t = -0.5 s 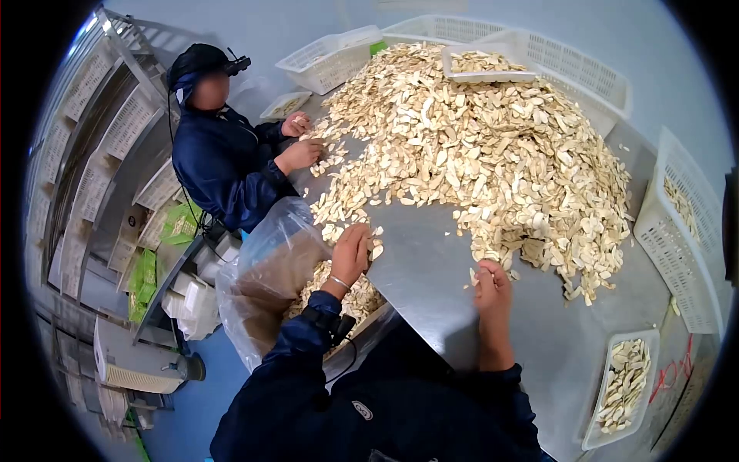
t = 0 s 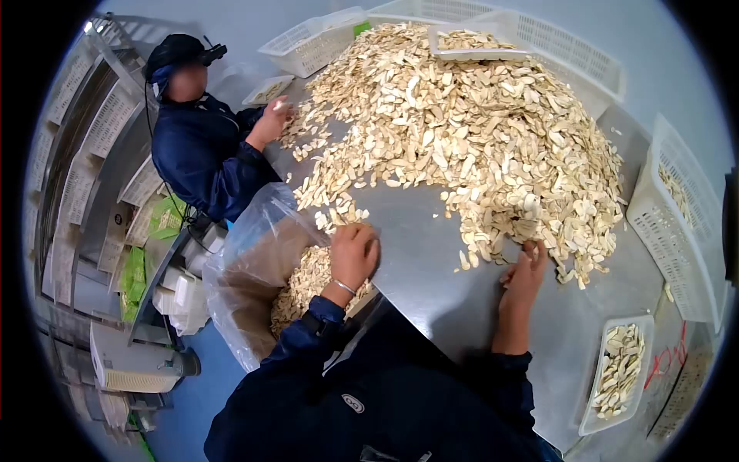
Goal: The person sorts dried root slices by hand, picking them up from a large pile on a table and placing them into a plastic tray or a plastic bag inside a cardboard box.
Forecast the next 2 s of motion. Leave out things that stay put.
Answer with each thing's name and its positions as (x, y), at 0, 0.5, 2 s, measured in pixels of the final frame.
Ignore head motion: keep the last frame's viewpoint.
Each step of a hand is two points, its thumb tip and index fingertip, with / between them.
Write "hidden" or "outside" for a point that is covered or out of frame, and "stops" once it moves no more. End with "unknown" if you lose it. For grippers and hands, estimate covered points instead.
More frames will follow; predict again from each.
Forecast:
small cluster of dried root slices: (469, 245) (471, 244) (410, 231)
left hand: (377, 242)/(377, 234) (452, 243)/(455, 229) (479, 259)/(483, 253)
right hand: (519, 252)/(530, 239) (509, 251)/(507, 243) (505, 249)/(501, 244)

